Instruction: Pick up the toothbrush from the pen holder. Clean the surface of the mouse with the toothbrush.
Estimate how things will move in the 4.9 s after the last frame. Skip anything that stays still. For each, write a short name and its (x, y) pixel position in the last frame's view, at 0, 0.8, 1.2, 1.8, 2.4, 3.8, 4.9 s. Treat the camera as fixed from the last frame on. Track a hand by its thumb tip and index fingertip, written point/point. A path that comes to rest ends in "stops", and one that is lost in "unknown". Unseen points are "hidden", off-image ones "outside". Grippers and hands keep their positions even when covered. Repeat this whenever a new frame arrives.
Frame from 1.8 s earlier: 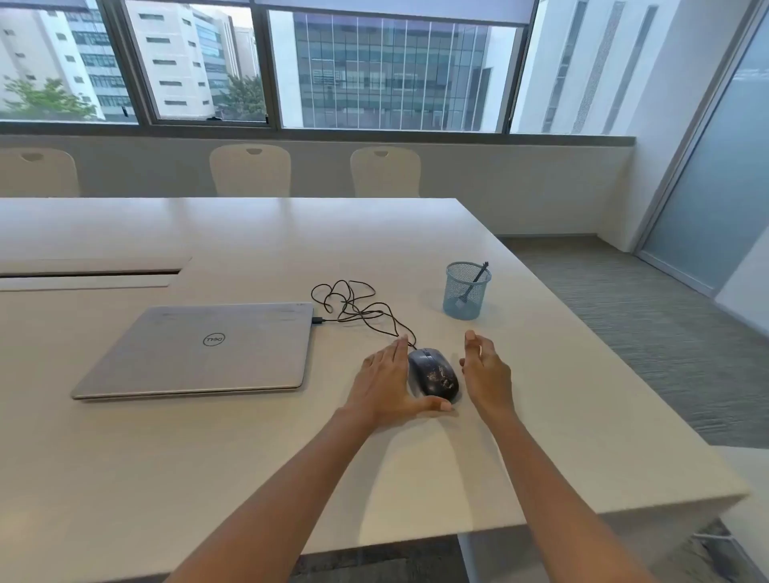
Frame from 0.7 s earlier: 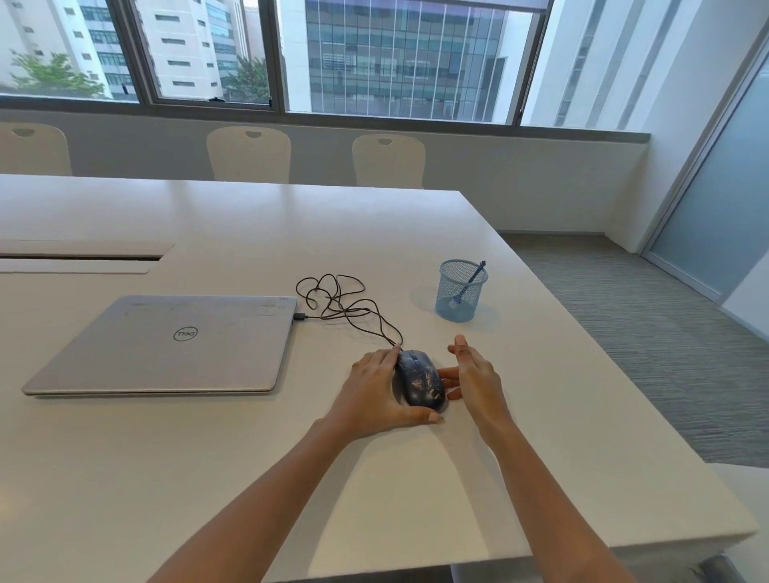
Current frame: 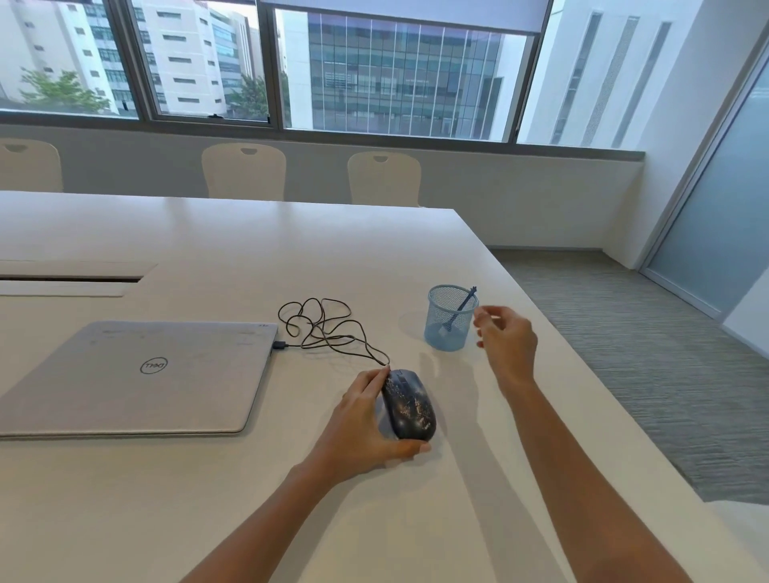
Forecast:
black wired computer mouse: (410, 405) (403, 411) (407, 419) (409, 424) (429, 449) outside outside
blue toothbrush with white bristles: (460, 308) (457, 308) (468, 301) (478, 278) (520, 317) outside outside
left hand: (431, 446)/(388, 367) (426, 456)/(381, 370) (430, 466)/(385, 376) (434, 476)/(384, 382) (449, 513)/(407, 394) outside/(572, 559) outside
right hand: (478, 309)/(478, 313) (464, 289)/(469, 294) (467, 289)/(472, 292) (494, 263)/(493, 269) (548, 323)/(544, 314) outside outside

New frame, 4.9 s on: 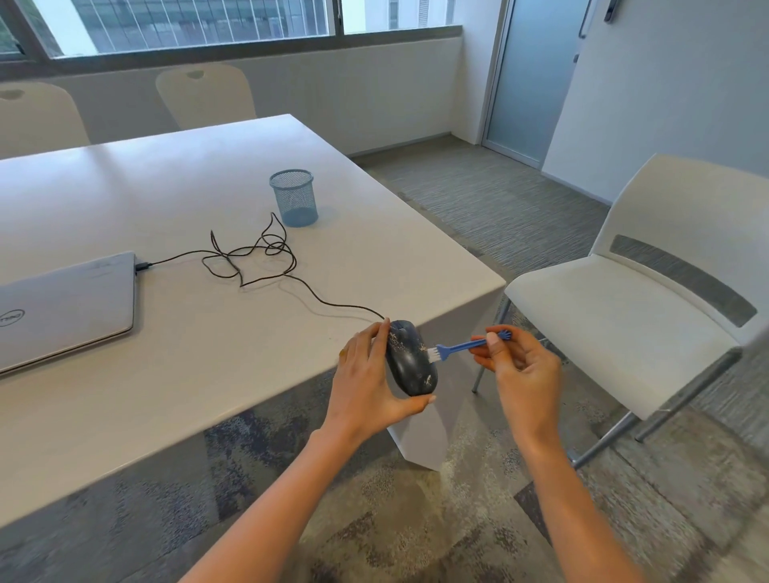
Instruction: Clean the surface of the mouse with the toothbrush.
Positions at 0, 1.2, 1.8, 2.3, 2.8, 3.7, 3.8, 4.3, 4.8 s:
black wired computer mouse: (410, 357) (401, 375) (399, 376) (398, 376) (397, 379) (392, 379) (391, 379) (396, 385) (394, 385)
blue toothbrush with white bristles: (470, 345) (466, 393) (463, 387) (448, 383) (440, 371) (429, 343) (432, 341) (436, 318) (408, 315)
left hand: (433, 398)/(383, 322) (425, 416)/(372, 337) (422, 416)/(372, 338) (422, 417)/(371, 336) (420, 421)/(371, 338) (414, 421)/(367, 339) (415, 423)/(367, 340) (418, 429)/(371, 343) (417, 430)/(365, 339)
right hand: (494, 336)/(486, 333) (492, 386)/(488, 375) (491, 385)/(484, 373) (476, 375)/(468, 367) (473, 359)/(465, 353) (452, 326)/(450, 315) (456, 321)/(454, 311) (456, 296)/(451, 288) (415, 300)/(412, 284)

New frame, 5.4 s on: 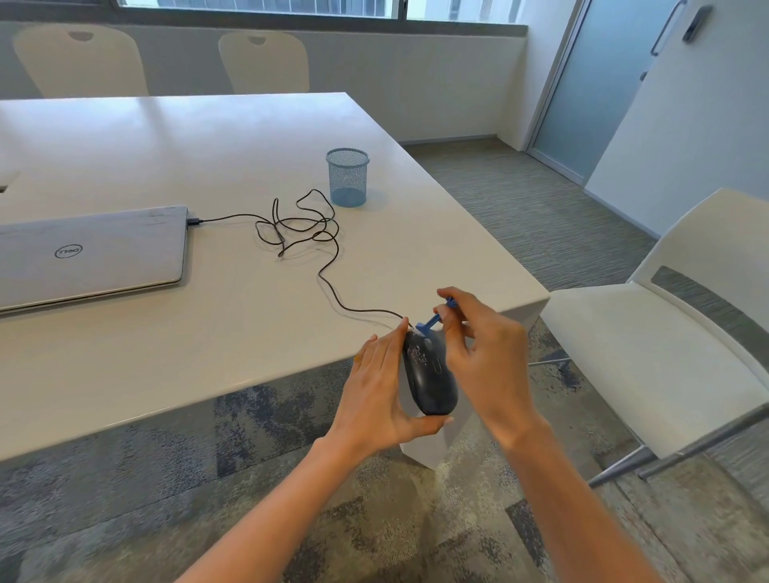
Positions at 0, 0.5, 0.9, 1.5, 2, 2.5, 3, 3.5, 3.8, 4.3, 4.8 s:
black wired computer mouse: (430, 373) (423, 366) (429, 367) (424, 369) (429, 368) (426, 368) (427, 374) (416, 370) (417, 365) (425, 369) (429, 367)
blue toothbrush with white bristles: (435, 320) (426, 342) (443, 339) (432, 368) (430, 330) (421, 323) (411, 348) (411, 370) (439, 385) (480, 337) (471, 340)
left hand: (450, 415)/(405, 319) (446, 407)/(403, 319) (449, 407)/(402, 320) (448, 410)/(403, 323) (449, 413)/(394, 307) (448, 411)/(393, 305) (450, 414)/(391, 309) (442, 411)/(373, 305) (441, 409)/(391, 317) (446, 413)/(402, 321) (448, 412)/(405, 320)
right hand: (444, 312)/(439, 292) (437, 336)/(432, 314) (458, 333)/(458, 314) (450, 369)/(443, 351) (449, 341)/(436, 328) (432, 324)/(422, 314) (427, 339)/(411, 333) (433, 366)/(414, 358) (453, 365)/(446, 364) (503, 329)/(497, 327) (490, 327)/(481, 318)

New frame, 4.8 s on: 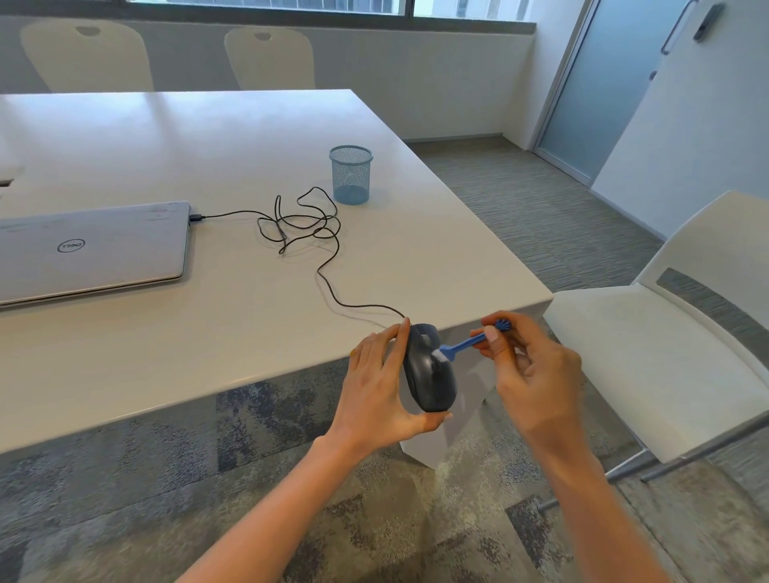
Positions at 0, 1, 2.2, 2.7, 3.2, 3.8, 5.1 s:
blue toothbrush with white bristles: (471, 341) (458, 376) (455, 381) (449, 358) (466, 333) (464, 319) (475, 365)
right hand: (490, 330)/(482, 320) (471, 385)/(460, 377) (476, 374)/(467, 366) (465, 351)/(460, 343) (478, 327)/(475, 318) (477, 308)/(473, 302) (477, 353)/(470, 360)

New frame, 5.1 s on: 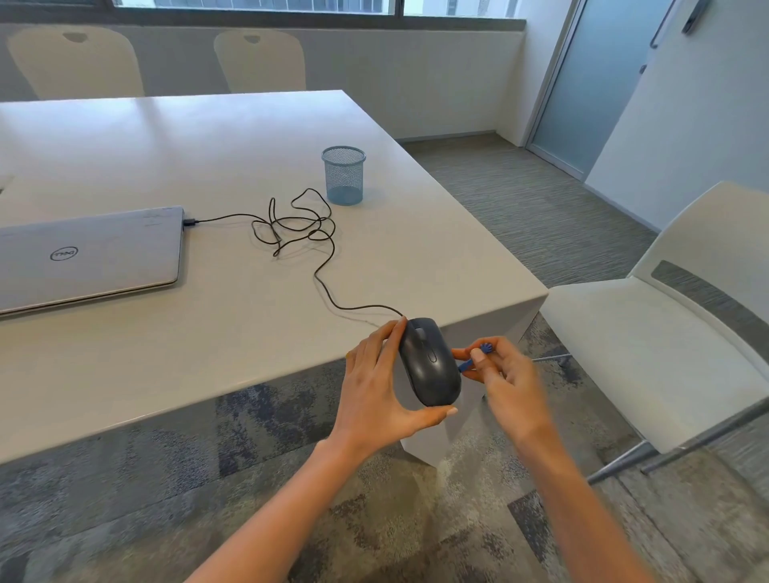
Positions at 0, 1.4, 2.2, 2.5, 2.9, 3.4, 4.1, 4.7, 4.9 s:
black wired computer mouse: (430, 362) (409, 365) (421, 379) (414, 378) (412, 381) (408, 379) (411, 385) (412, 393) (415, 392)
blue toothbrush with white bristles: (471, 362) (436, 349) (445, 346) (459, 390) (469, 350) (469, 348) (454, 343) (428, 366) (444, 356)
left hand: (453, 408)/(401, 319) (435, 411)/(386, 320) (446, 429)/(401, 329) (443, 428)/(402, 324) (442, 429)/(398, 330) (438, 426)/(392, 332) (438, 432)/(393, 339) (441, 443)/(399, 351) (446, 442)/(403, 348)
right hand: (473, 349)/(467, 357) (453, 348)/(438, 335) (463, 339)/(453, 324) (476, 369)/(464, 363) (490, 341)/(476, 326) (496, 330)/(487, 323) (489, 324)/(479, 317) (451, 353)/(440, 345) (480, 335)/(471, 330)

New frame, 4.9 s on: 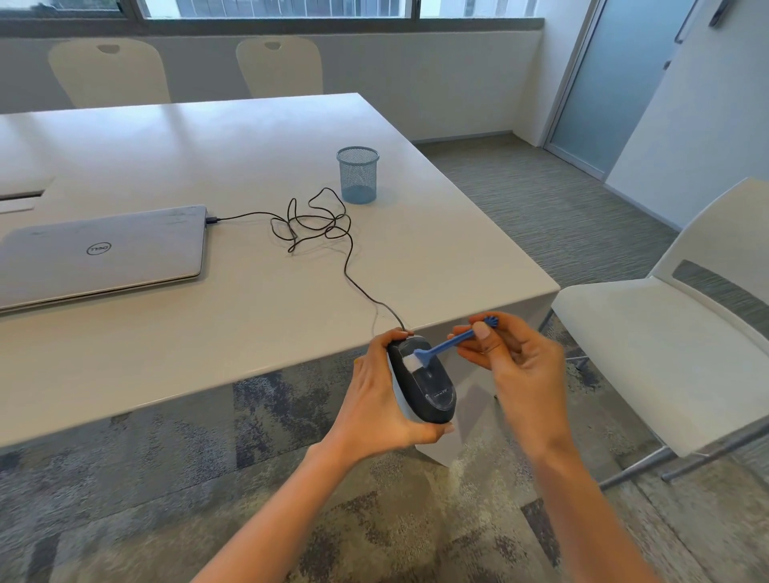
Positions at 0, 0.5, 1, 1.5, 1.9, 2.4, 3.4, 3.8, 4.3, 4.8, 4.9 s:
black wired computer mouse: (423, 379) (409, 365) (416, 365) (408, 364) (415, 359) (419, 365) (408, 378) (402, 373) (408, 375) (401, 360) (399, 361)
blue toothbrush with white bristles: (451, 343) (450, 363) (483, 355) (486, 354) (464, 367) (468, 376) (433, 340) (429, 335) (441, 310) (448, 348) (459, 334)
left hand: (452, 428)/(411, 336) (439, 412)/(398, 325) (444, 410)/(401, 322) (438, 405)/(390, 323) (441, 402)/(397, 323) (442, 409)/(403, 325) (431, 426)/(402, 326) (423, 420)/(386, 323) (430, 422)/(395, 322) (427, 406)/(386, 311) (426, 406)/(383, 313)
right hand: (486, 323)/(476, 318) (474, 350)/(463, 344) (511, 338)/(501, 335) (517, 339)/(507, 336) (469, 356)/(461, 358) (474, 361)/(465, 364) (456, 317)/(445, 312) (450, 326)/(439, 321) (459, 306)/(448, 299) (476, 323)/(462, 318) (486, 315)/(476, 310)

